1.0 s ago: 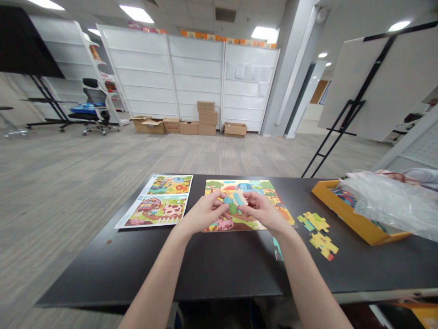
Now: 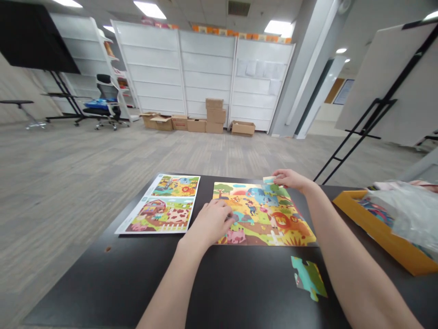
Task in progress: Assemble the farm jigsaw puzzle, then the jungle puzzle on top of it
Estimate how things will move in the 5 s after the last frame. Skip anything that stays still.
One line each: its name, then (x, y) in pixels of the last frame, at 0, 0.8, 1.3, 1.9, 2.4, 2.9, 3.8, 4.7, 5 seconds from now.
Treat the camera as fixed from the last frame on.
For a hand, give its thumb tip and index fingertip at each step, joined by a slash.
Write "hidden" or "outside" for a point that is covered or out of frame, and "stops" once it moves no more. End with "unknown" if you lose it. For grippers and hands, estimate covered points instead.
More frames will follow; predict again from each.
yellow puzzle piece with green patches: (348, 241) (348, 241) (348, 241) (348, 241) (342, 236) (306, 217) (253, 237) (257, 238) (271, 234)
left hand: (233, 218)/(231, 220) (234, 217)/(233, 221) (234, 217)/(233, 221) (234, 219)/(232, 219) (234, 222)/(233, 219) (238, 217)/(240, 213) (235, 227)/(239, 220) (247, 247)/(249, 230) (262, 243)/(263, 229)
right hand: (271, 182)/(271, 179) (271, 192)/(267, 186) (270, 191)/(265, 188) (316, 200)/(315, 195) (337, 241)/(348, 239) (306, 208)/(306, 209) (255, 226)/(250, 220) (288, 208)/(286, 207) (290, 210)/(287, 209)

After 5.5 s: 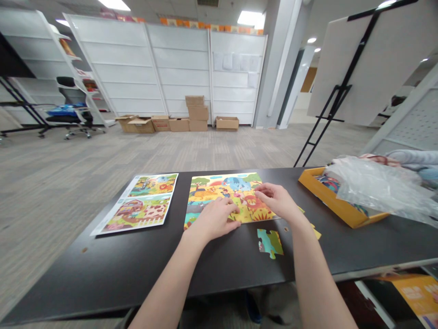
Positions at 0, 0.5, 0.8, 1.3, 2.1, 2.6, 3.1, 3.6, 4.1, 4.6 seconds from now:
teal and green puzzle piece: (270, 242) (270, 242) (270, 242) (270, 242) (258, 240) (236, 212) (236, 211) (229, 213) (216, 209) (211, 214)
left hand: (240, 223)/(239, 215) (245, 224)/(250, 211) (244, 223)/(250, 218) (249, 227)/(251, 218) (256, 238)/(262, 224) (235, 211)/(232, 194) (230, 212)/(229, 195) (222, 205)/(220, 196) (208, 201)/(205, 197) (207, 207)/(204, 203)
right hand: (254, 193)/(254, 194) (254, 194)/(254, 195) (255, 193)/(254, 194) (274, 208)/(275, 211) (262, 200)/(262, 203) (237, 212)/(241, 208) (236, 213)/(246, 215) (236, 212)/(243, 214) (229, 214)/(229, 199) (218, 226)/(213, 211)

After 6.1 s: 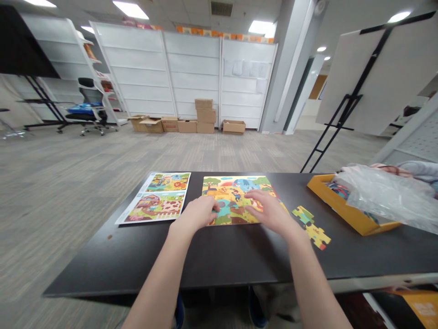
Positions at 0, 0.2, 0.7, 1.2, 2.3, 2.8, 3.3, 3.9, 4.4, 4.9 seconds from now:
green and yellow puzzle piece with blue spot: (303, 216) (303, 216) (302, 213) (290, 205) (242, 211) (242, 207) (236, 214) stops
left hand: (215, 215)/(218, 213) (219, 219)/(218, 214) (219, 218)/(219, 215) (221, 214)/(219, 213) (236, 207)/(237, 207) (233, 199)/(235, 196) (225, 210)/(226, 211) (228, 215)/(230, 215) (229, 213)/(231, 212) (232, 215)/(231, 211)
right hand: (247, 206)/(244, 201) (288, 196)/(287, 194) (300, 215)/(301, 205) (289, 196)/(288, 191) (247, 216)/(251, 218) (247, 212)/(246, 200) (241, 217)/(241, 207) (242, 217)/(243, 212) stops

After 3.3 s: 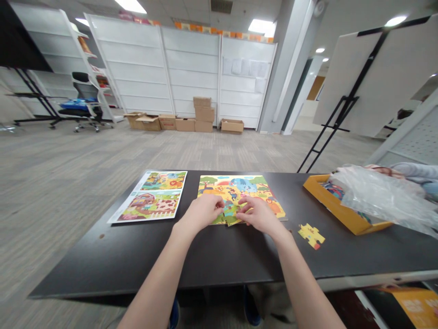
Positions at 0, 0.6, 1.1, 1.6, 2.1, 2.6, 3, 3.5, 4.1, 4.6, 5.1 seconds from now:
yellow puzzle piece with red corner: (312, 236) (312, 236) (312, 236) (312, 236) (312, 236) (310, 235) (309, 235) (264, 208) (249, 216) (256, 216) (252, 215)
left hand: (220, 209)/(222, 210) (224, 214)/(226, 214) (225, 212)/(227, 211) (228, 214)/(227, 210) (232, 217)/(230, 210) (233, 223)/(230, 209) (231, 224)/(230, 209) (242, 202)/(243, 205) (235, 215)/(239, 212) (232, 217)/(235, 215) (243, 216)/(244, 215)
right hand: (237, 216)/(237, 206) (238, 217)/(239, 211) (239, 219)/(237, 211) (240, 217)/(238, 210) (245, 217)/(242, 209) (305, 235)/(305, 218) (305, 238)/(302, 222) (269, 208)/(268, 202) (252, 214)/(254, 208) (257, 209)/(254, 205) (254, 209)/(252, 203)

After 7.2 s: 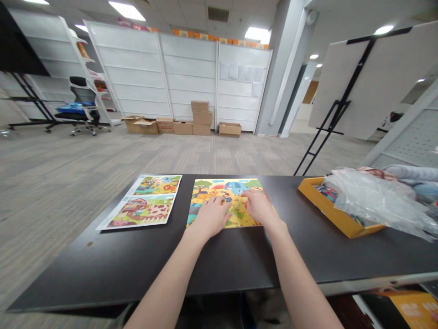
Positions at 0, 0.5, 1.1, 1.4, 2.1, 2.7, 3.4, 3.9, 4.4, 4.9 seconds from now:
clear plastic bag: (375, 197) (375, 197) (375, 197) (378, 199) (386, 195) (206, 161) (135, 201) (134, 207) stops
open yellow puzzle box: (338, 208) (338, 208) (338, 208) (338, 208) (338, 208) (338, 208) (346, 207) (342, 206) (326, 202) (327, 201)
left hand: (230, 213)/(232, 206) (230, 213)/(230, 205) (229, 216)/(230, 207) (229, 216)/(230, 207) (267, 238)/(268, 223) (167, 178)/(174, 175) (114, 206)/(93, 195) (163, 201)/(157, 181) (217, 227)/(210, 207) (212, 206)/(199, 196)
right hand: (249, 201)/(239, 199) (248, 206)/(241, 208) outside outside/(431, 238) (399, 203)/(417, 206) (190, 216)/(189, 217) (348, 230)/(354, 221) (338, 224)/(345, 226) (331, 219)/(336, 218) (267, 202)/(271, 204)

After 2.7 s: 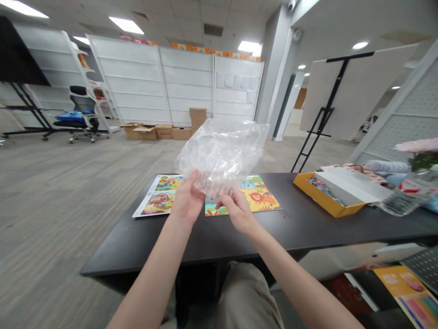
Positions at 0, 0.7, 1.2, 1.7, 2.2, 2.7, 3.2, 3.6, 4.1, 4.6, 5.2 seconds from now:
clear plastic bag: (222, 157) (158, 195) (163, 198) stops
open yellow puzzle box: (331, 193) (331, 192) (329, 192) (316, 190) stops
left hand: (199, 169)/(202, 168) (148, 196)/(131, 188) (189, 190)/(182, 175) (229, 212)/(222, 199) (223, 197)/(211, 190) (221, 194)/(212, 187) (223, 193)/(213, 188) (222, 193)/(214, 190) (222, 193)/(214, 190) (221, 199)/(213, 195) (212, 197)/(206, 199)
right hand: (220, 192)/(217, 195) (333, 210)/(338, 203) (326, 207)/(331, 208) (320, 203)/(324, 202) (268, 193)/(272, 194) (268, 194)/(272, 197) (268, 193)/(271, 196) (267, 193)/(270, 194) (267, 191)/(269, 198) (271, 196)/(276, 205) (272, 195)/(276, 201)

